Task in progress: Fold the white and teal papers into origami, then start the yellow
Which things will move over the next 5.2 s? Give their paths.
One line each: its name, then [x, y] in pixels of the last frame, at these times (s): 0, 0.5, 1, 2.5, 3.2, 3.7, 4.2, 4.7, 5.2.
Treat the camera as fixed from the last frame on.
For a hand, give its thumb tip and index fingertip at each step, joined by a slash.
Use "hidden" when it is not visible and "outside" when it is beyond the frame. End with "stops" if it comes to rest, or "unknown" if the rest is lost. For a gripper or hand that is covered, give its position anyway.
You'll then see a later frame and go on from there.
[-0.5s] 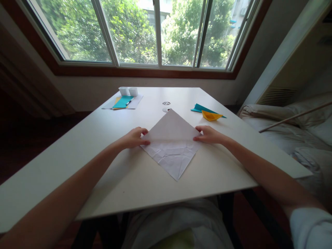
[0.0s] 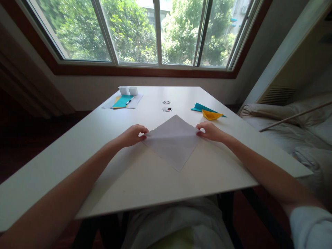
white origami paper: [174, 140] [175, 148] [173, 151] [172, 148] [174, 141] [173, 139] [171, 134] [173, 126] [171, 134]
left hand: [146, 137]/[147, 138] [149, 140]/[152, 142] [174, 152]/[173, 140] unknown
right hand: [198, 133]/[197, 134] [198, 137]/[194, 138] [180, 148]/[173, 141] [192, 136]/[185, 135] [193, 136]/[190, 135] [192, 139]/[190, 135] [193, 131]/[193, 122] [194, 124]/[192, 122] [192, 128]/[189, 122]

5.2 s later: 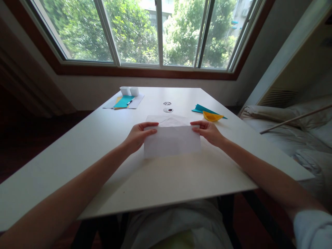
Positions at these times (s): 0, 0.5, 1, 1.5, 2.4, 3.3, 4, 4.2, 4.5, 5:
white origami paper: [172, 136] [175, 139] [177, 147] [175, 130] [169, 129] [170, 128] [167, 136] [168, 137] [170, 135] [168, 130]
left hand: [158, 131]/[158, 125] [159, 132]/[161, 126] [160, 136]/[162, 130] [139, 111]/[150, 114] [158, 126]/[157, 118] [158, 122]/[156, 120] [167, 133]/[162, 120] [168, 134]/[164, 119] [167, 131]/[164, 124] [165, 127]/[163, 122]
right hand: [194, 130]/[190, 124] [198, 114]/[191, 116] [181, 121]/[174, 119] [189, 115]/[187, 111] [189, 123]/[187, 116] [185, 122]/[184, 121] [180, 128]/[177, 120] [180, 128]/[176, 121] [183, 126]/[178, 119] [182, 128]/[178, 119]

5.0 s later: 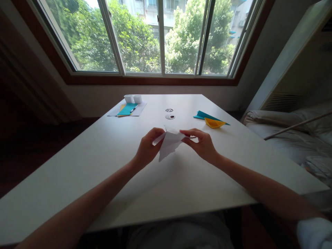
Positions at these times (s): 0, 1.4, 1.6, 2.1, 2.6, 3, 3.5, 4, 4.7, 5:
white origami paper: [170, 142] [173, 137] [174, 143] [175, 145] [179, 145] [176, 149] [177, 161] [177, 163] [172, 153] [174, 147]
left hand: [167, 139]/[165, 134] [164, 144]/[169, 141] [165, 145]/[171, 141] [168, 146]/[174, 145] [171, 148]/[171, 133] [169, 141]/[168, 135] [167, 154]/[173, 153] [170, 159]/[175, 150] [166, 153]/[168, 147] [167, 155]/[166, 155]
right hand: [183, 140]/[180, 131] [185, 143]/[181, 141] [184, 144]/[182, 142] [183, 147]/[181, 145] [186, 141]/[185, 140] [183, 140]/[181, 134] [181, 152]/[176, 152] [184, 156]/[176, 152] [180, 166]/[172, 159] [181, 156]/[178, 152]

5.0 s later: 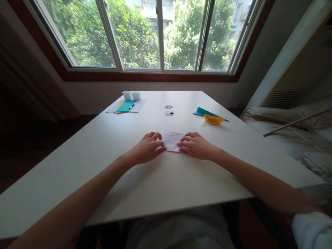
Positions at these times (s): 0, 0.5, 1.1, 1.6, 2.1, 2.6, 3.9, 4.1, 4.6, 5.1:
white origami paper: [173, 142] [177, 150] [177, 149] [180, 150] [181, 150] [184, 152] [182, 152] [183, 154] stops
left hand: [166, 150]/[165, 150] [173, 156]/[177, 148] [173, 154]/[172, 138] [174, 159]/[177, 151] [176, 159]/[178, 151] [178, 160]/[182, 151] [170, 159]/[183, 154] [168, 159]/[185, 156] [171, 160]/[186, 158] [172, 160]/[187, 158]
right hand: [180, 150]/[177, 147] [184, 148]/[176, 146] [181, 149]/[178, 139] [186, 149]/[184, 138] [183, 143]/[185, 137] [178, 142]/[181, 139] [191, 152]/[186, 155] [190, 153]/[187, 154] [182, 148]/[183, 143] [173, 141]/[176, 137]

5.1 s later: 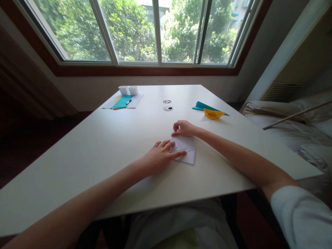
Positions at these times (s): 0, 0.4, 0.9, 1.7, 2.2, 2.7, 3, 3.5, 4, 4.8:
white origami paper: [183, 149] [182, 150] [182, 149] [174, 144] [176, 147] stops
left hand: [171, 156]/[186, 153] [171, 157]/[185, 153] [169, 155]/[185, 150] [169, 148]/[165, 148] [171, 151]/[174, 145] [173, 159]/[176, 141] [173, 159]/[176, 141] unknown
right hand: [172, 136]/[175, 132] [177, 140]/[180, 134] [188, 148]/[188, 139] [180, 146]/[179, 146] [185, 149]/[177, 143] [193, 150]/[184, 142] [192, 145]/[185, 142] [184, 141]/[180, 138] [183, 140]/[184, 140] [180, 140]/[182, 138]

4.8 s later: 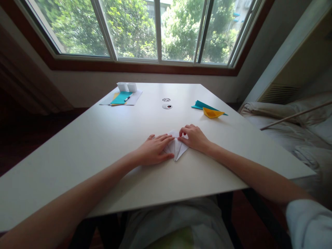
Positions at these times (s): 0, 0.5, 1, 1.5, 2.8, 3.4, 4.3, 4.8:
white origami paper: [177, 145] [176, 145] [176, 145] [177, 145] [174, 145] [173, 143] [173, 140] [174, 134]
left hand: [173, 155]/[176, 138] [172, 152]/[178, 141] [172, 153]/[177, 141] [171, 153]/[178, 141] [166, 146]/[171, 146] [163, 138]/[161, 140] [164, 136]/[161, 131] [163, 131]/[159, 127]
right hand: [179, 138]/[181, 136] [178, 148]/[181, 144] [176, 159]/[179, 151] [185, 145]/[179, 139] [183, 144]/[179, 145] [181, 143]/[176, 142] [182, 132]/[179, 127] [180, 134]/[179, 126]

